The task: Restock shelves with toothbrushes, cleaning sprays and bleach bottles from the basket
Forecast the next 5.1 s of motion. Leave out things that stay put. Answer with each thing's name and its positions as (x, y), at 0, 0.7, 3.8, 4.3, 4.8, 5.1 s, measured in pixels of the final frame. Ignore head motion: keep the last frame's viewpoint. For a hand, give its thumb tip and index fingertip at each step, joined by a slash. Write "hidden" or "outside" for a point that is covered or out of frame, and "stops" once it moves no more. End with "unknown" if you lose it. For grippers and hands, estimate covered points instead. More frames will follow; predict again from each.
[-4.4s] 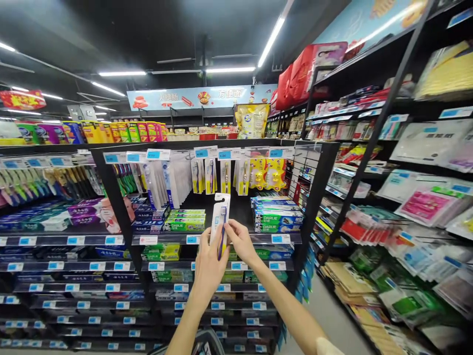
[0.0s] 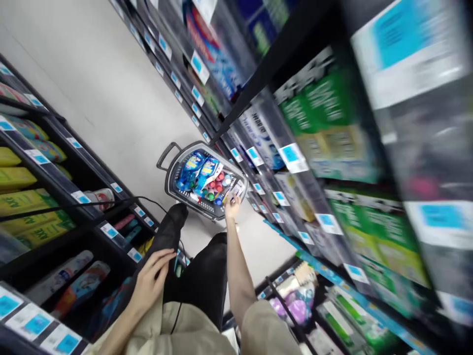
left hand: (167, 261)/(177, 255) (279, 301)/(307, 282) unknown

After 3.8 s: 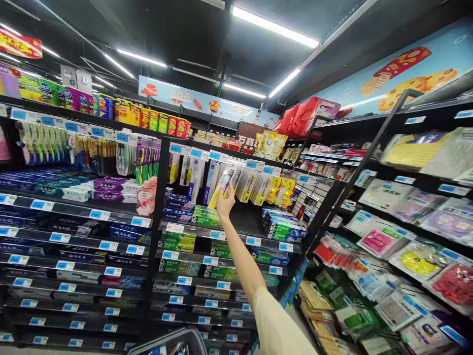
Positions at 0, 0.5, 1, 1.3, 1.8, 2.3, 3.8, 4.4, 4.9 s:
right hand: (223, 187)/(230, 182) (223, 189)/(229, 178) (222, 195)/(228, 180) (213, 221)/(215, 210) outside (202, 343)/outside unknown

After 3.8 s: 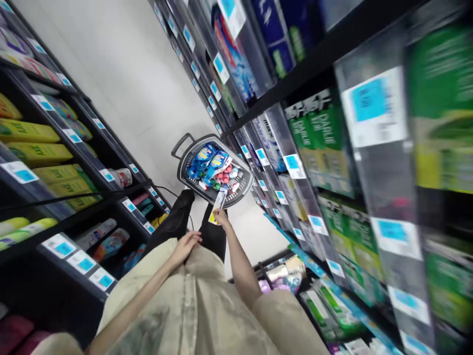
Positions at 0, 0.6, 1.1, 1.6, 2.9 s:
yellow and white toothbrush pack: hidden (179, 209) (207, 249) (230, 322) outside
left hand: (200, 235)/(200, 234) (181, 222)/(182, 206) (201, 283)/(204, 248) (209, 321)/(229, 295) outside/(205, 346)

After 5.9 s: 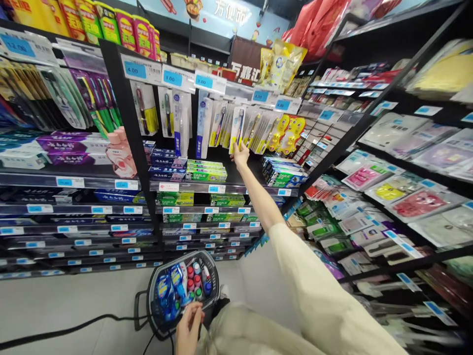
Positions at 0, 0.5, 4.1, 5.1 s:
left hand: (200, 308)/(201, 306) (195, 316)/(196, 316) unknown
right hand: (234, 140)/(237, 140) (241, 154)/(234, 156) (224, 256)/(217, 256) (197, 288)/(192, 289)

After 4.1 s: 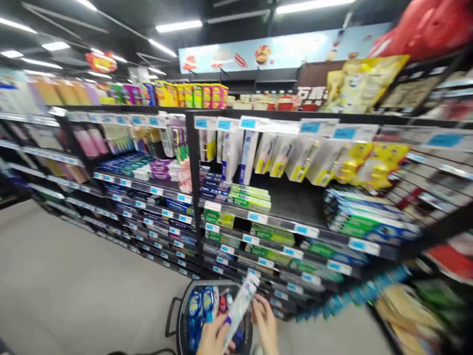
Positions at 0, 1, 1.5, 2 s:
long blue and white toothbrush pack: hidden (214, 298) (224, 309) (211, 300)
right hand: (254, 300)/(248, 297) (217, 320)/(213, 319) (217, 315)/(224, 308) unknown

